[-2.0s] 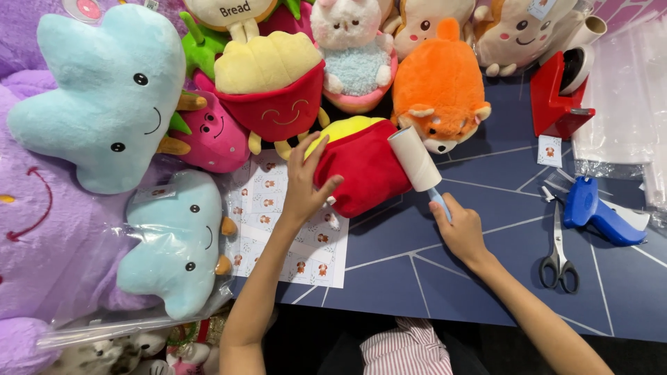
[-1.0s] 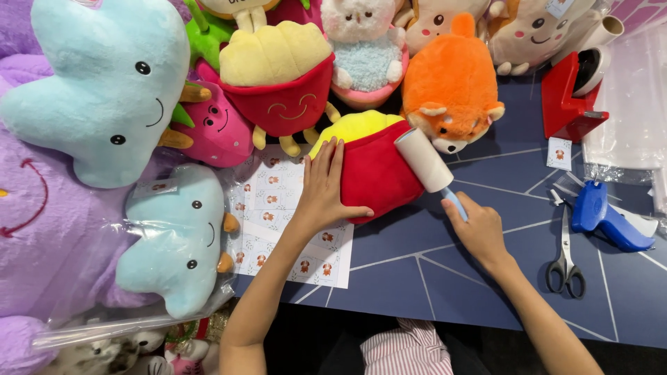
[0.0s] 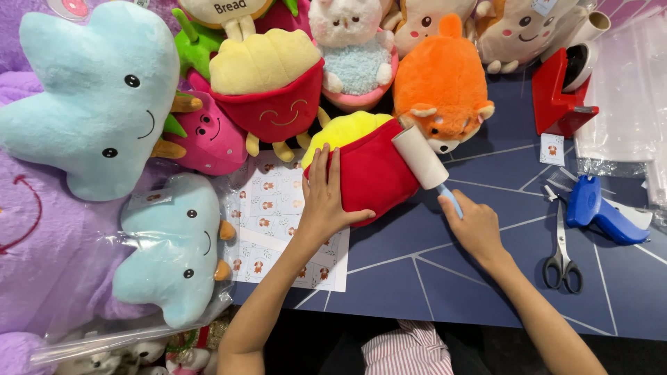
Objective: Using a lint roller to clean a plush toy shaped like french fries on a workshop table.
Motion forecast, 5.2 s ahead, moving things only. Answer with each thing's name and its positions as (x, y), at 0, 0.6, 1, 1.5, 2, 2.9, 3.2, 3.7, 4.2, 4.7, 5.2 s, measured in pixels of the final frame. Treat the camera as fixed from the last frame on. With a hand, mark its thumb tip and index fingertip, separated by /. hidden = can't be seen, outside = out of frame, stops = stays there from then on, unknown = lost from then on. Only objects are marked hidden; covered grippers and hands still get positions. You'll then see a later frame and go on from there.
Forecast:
white lint roller with blue handle: (427, 169) (429, 170) (412, 187) (406, 194) (393, 212) (427, 174) (419, 181) (416, 188) (410, 195) (401, 206) (407, 198)
right hand: (441, 201)/(450, 204) (439, 202)/(448, 208) (430, 215)/(439, 213) (425, 219)/(434, 220) (418, 229)/(428, 230) (441, 207)/(449, 205) (441, 209)/(448, 209) (438, 213)/(444, 211) (432, 218)/(438, 217) (427, 225)/(435, 227) (429, 220)/(435, 218)

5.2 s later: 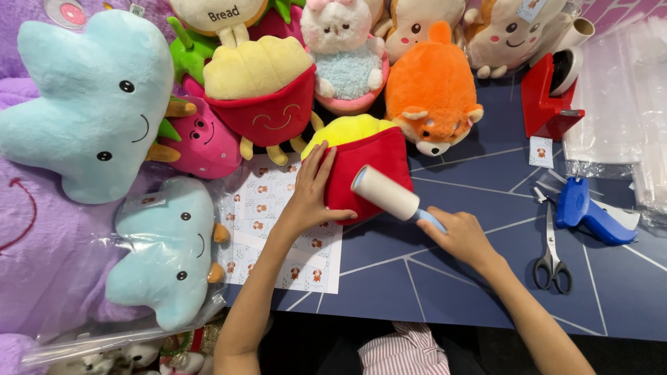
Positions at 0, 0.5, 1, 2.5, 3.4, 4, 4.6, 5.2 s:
white lint roller with blue handle: (399, 200) (413, 180) (423, 171) (417, 179) (409, 188) (403, 198) (399, 201) (410, 185)
right hand: (421, 222)/(426, 220) (431, 210)/(436, 214) (436, 202)/(444, 212) (433, 207)/(440, 212) (430, 213)/(439, 215) (425, 218)/(436, 219) (422, 223)/(432, 224) (429, 214)/(439, 216)

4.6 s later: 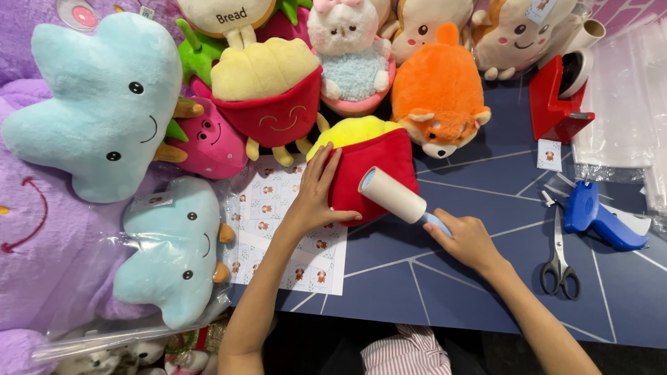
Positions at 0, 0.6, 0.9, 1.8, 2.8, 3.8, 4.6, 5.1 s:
white lint roller with blue handle: (404, 202) (415, 187) (409, 195) (410, 193) (420, 183) (418, 172) (411, 173) (417, 163)
right hand: (427, 225)/(438, 226) (434, 216)/(444, 218) (429, 220)/(441, 222) (430, 218)/(441, 223) (438, 211)/(445, 214) (448, 193)/(458, 203) (435, 201)/(450, 196) (434, 197)/(455, 196)

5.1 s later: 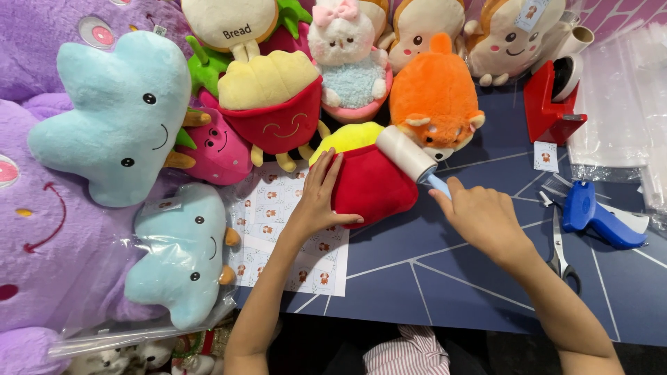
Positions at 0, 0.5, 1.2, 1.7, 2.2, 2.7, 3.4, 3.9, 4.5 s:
white lint roller with blue handle: (416, 164) (412, 162) (396, 183) (408, 183) (411, 185) (407, 192) (418, 176) (406, 189) (416, 170)
right hand: (433, 195)/(454, 195) (428, 195)/(448, 192) (421, 208)/(435, 202) (431, 206)/(441, 203) (435, 207)/(442, 203) (432, 212)/(438, 209) (439, 201)/(445, 201) (431, 208)/(440, 217) (429, 197)/(439, 202)

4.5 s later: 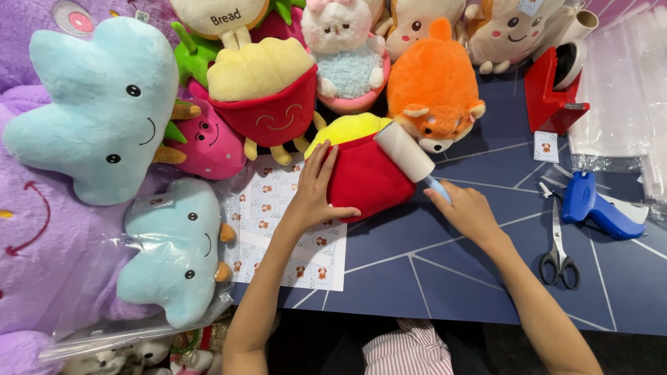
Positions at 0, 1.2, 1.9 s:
left hand: (363, 215)/(338, 146) (332, 170)/(310, 135) (328, 171)/(315, 147)

